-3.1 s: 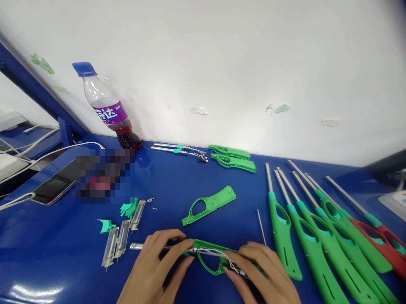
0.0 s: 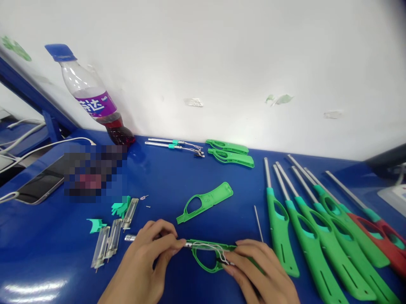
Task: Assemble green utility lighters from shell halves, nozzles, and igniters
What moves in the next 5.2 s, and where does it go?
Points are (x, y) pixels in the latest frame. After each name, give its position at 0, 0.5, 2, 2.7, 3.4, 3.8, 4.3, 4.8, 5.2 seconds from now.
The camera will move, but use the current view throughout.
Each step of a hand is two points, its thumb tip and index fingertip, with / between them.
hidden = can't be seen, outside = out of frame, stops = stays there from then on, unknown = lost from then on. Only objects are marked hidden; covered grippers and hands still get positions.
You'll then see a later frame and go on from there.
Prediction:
teal plastic trigger: (118, 209) (118, 209) (118, 209) (118, 209) (119, 202) (120, 198) (120, 233) (200, 266) (199, 262)
left hand: (176, 240)/(183, 252) (174, 239)/(180, 252) (185, 240)/(185, 244) (170, 242)/(177, 236) unknown

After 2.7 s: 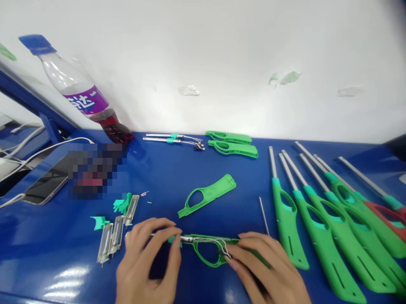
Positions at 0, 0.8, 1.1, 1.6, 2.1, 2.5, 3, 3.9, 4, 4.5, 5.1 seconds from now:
teal plastic trigger: (120, 205) (120, 199) (120, 196) (119, 231) (202, 261) (201, 256) (214, 253) (217, 258) (217, 258) (217, 260) (216, 257)
right hand: (234, 257)/(227, 248) (235, 261)/(228, 251) (235, 260)/(227, 249) (234, 259)/(227, 250) (239, 258)/(227, 249) (237, 259)/(228, 251) (237, 258)/(228, 253) (238, 259)/(232, 262) (237, 259)/(233, 262) (237, 261)/(231, 264) (232, 265)/(230, 262)

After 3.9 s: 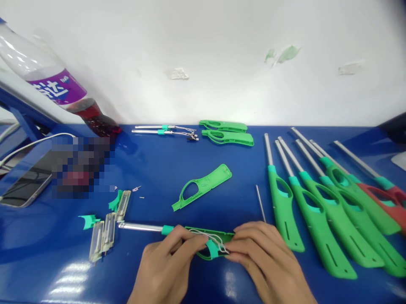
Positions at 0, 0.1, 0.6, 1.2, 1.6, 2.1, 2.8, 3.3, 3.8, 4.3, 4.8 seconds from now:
left hand: (188, 242)/(208, 240) (189, 242)/(208, 239) (189, 241)/(207, 243) (186, 245)/(206, 238) (184, 241)/(196, 227) (177, 236)/(199, 233) (184, 234)/(198, 234) (180, 236)/(200, 233) (203, 251)/(201, 234) stops

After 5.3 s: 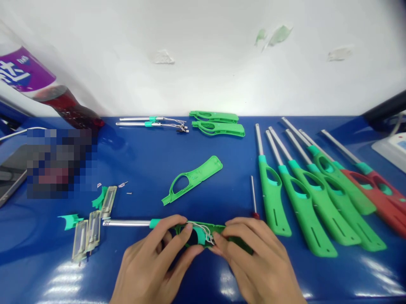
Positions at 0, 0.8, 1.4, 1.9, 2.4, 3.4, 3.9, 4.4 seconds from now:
green lighter shell half: (216, 232) (213, 231) (213, 234) (210, 235) (208, 235) (209, 239) stops
teal plastic trigger: (200, 236) (199, 235) (197, 236) (197, 237) (196, 238) (196, 239) (193, 240) (197, 239)
left hand: (192, 243)/(192, 229) (190, 241)/(191, 229) (190, 241)/(192, 229) (190, 243)/(191, 230) (191, 243)/(192, 228) (189, 244)/(192, 232) (158, 235)/(173, 230) (153, 229)/(171, 225)
right hand: (222, 240)/(218, 250) (218, 240)/(214, 244) (223, 244)/(212, 241) (218, 241)/(213, 235) (218, 235)/(210, 235) (216, 234)/(211, 237) (210, 244)/(207, 235) (228, 252)/(216, 233)

